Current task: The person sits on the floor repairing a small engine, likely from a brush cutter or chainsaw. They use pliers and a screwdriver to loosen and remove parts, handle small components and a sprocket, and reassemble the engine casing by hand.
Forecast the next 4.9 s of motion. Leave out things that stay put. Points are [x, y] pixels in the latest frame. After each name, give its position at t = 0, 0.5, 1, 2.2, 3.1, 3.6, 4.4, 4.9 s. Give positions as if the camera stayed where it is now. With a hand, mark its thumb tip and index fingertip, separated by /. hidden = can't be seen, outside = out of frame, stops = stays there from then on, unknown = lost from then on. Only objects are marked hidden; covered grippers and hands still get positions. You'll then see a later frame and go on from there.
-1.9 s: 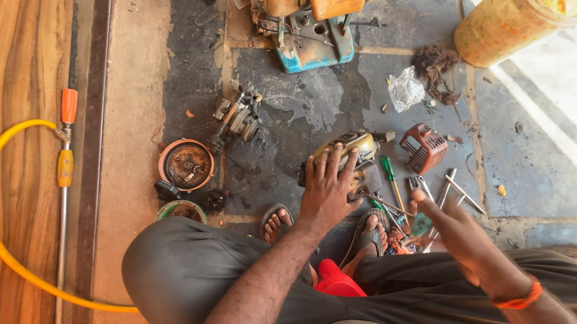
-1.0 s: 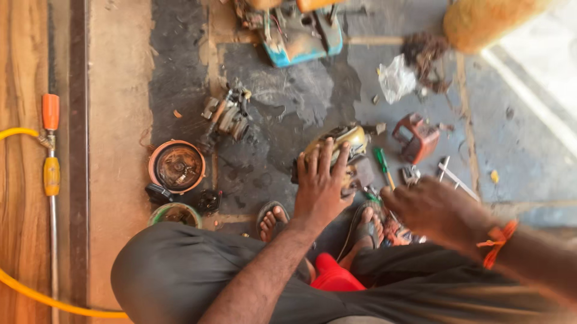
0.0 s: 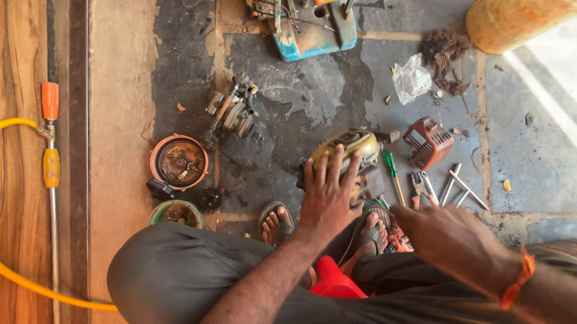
small engine with yellowish tank: [347, 164] [346, 164] [346, 164] [346, 161] [345, 159] [342, 161] [348, 155] [321, 136]
teal T-handle driver: [383, 205] [420, 225] [419, 231] [416, 233] [425, 222] [403, 195] [379, 187] [379, 187]
pink-handled pliers: [421, 193] [421, 193] [421, 193] [421, 193] [421, 193] [421, 193] [424, 195] [436, 183]
left hand: [361, 205]/[356, 151] [360, 201]/[354, 147] [362, 204]/[356, 150] [361, 203]/[355, 149] [364, 200]/[372, 170] [353, 196]/[355, 187] [355, 182]/[338, 140] [316, 120]/[300, 118]
right hand: [403, 226]/[399, 216] [437, 195]/[407, 212] [408, 215]/[398, 224] [407, 212]/[380, 212] [401, 216]/[403, 196] [374, 205]/[378, 192] [400, 184]/[408, 191] [422, 166]/[415, 167]

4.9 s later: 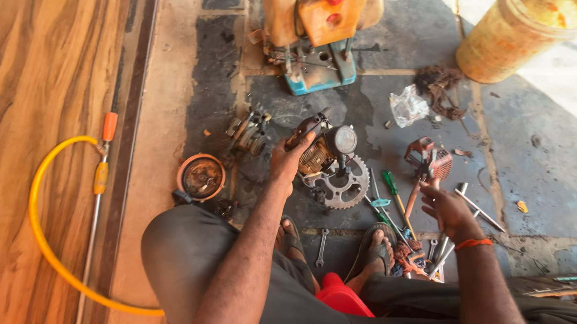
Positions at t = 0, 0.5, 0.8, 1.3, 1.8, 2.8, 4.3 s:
small engine with yellowish tank: [320, 148] [327, 150] [343, 167] [344, 167] [339, 159] [348, 162] [347, 166]
pink-handled pliers: [422, 184] [414, 169] [354, 220] [351, 214] [329, 194] [339, 203] [337, 205]
left hand: [312, 133]/[302, 136] [327, 144]/[305, 139] [350, 187]/[332, 154] [351, 187]/[331, 156] [349, 180]/[325, 150] [354, 187]/[337, 152] [350, 193]/[337, 153]
right hand: [420, 180]/[416, 183] [417, 178]/[404, 170] [365, 237]/[349, 226] [355, 232]/[336, 227] [335, 212]/[303, 208] [361, 223]/[338, 223] [364, 218]/[335, 233]

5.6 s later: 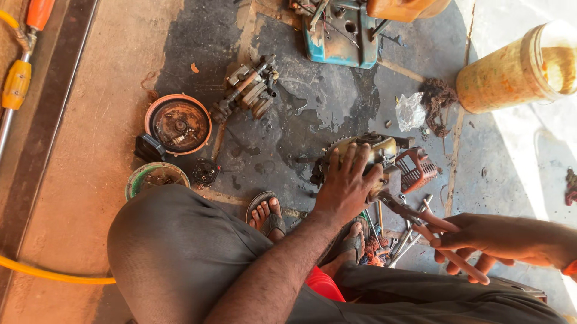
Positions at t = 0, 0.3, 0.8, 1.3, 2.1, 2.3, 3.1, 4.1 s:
right hand: [430, 240]/[442, 251] [438, 244]/[447, 253] [428, 234]/[439, 247] [431, 237]/[439, 244] [431, 243]/[432, 220] [430, 236]/[431, 228] [433, 238]/[433, 212] [430, 232]/[434, 226]

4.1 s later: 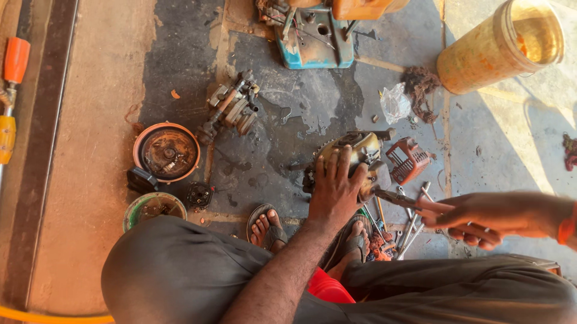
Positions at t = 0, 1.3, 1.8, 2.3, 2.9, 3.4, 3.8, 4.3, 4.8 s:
small engine with yellowish tank: [352, 164] [352, 166] [353, 164] [354, 153] stops
pink-handled pliers: [422, 208] [382, 247] [362, 234] [355, 214] [376, 210] [353, 210] stops
left hand: [365, 196]/[361, 166] [354, 198]/[349, 164] [354, 188]/[347, 158] [363, 176]/[339, 145] [349, 177]/[336, 140] [360, 174]/[341, 143] [344, 178]/[339, 145] [355, 177]/[339, 144] [357, 178]/[337, 144]
right hand: [429, 223]/[433, 215] [388, 255]/[363, 239] [372, 249]/[338, 224] [363, 223]/[329, 212] [382, 210]/[363, 217] [357, 222]/[315, 206] [361, 230]/[319, 212] [362, 228]/[317, 213] [355, 226]/[327, 229]

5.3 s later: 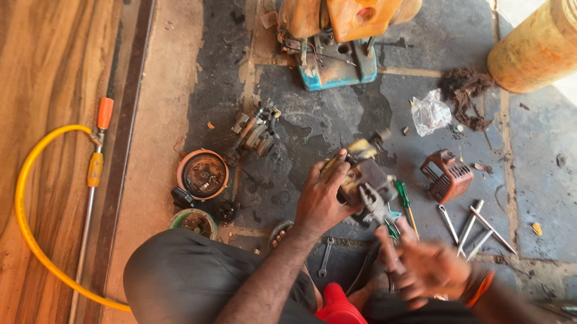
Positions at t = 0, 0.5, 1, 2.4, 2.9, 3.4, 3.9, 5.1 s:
pink-handled pliers: [389, 229] [359, 228] [401, 225] [363, 228] [392, 230] [390, 226] [352, 227] [408, 224]
left hand: [362, 203]/[345, 159] [361, 200]/[347, 160] [366, 201]/[346, 157] [367, 197]/[349, 156] [370, 198]/[347, 152] [364, 199]/[345, 156] [350, 194]/[348, 160] [370, 201]/[353, 161]
right hand: [402, 234]/[377, 249] [363, 237]/[331, 245] [412, 225]/[386, 246] [369, 239]/[338, 250] [410, 237]/[376, 242] [407, 237]/[383, 245] [359, 234]/[323, 235] [419, 230]/[401, 231]

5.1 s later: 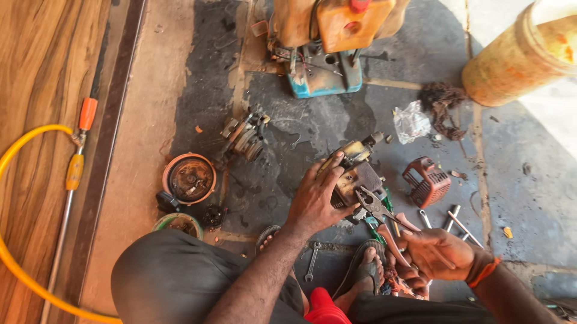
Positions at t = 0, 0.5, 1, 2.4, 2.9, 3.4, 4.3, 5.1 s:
small engine with yellowish tank: [354, 176] [352, 173] [354, 173] [347, 188] stops
teal T-handle driver: [371, 220] [371, 220] [371, 220] [371, 220] hidden hidden [371, 225] [464, 220]
pink-handled pliers: [392, 227] [357, 230] [380, 235] [403, 225] hidden hidden [407, 240] [407, 240]
left hand: [357, 205]/[340, 166] [355, 194]/[339, 159] [358, 204]/[345, 163] [358, 214]/[357, 211] unknown
right hand: [403, 232]/[385, 234] [366, 236]/[335, 252] [384, 252]/[371, 248] [381, 226]/[391, 230] unknown

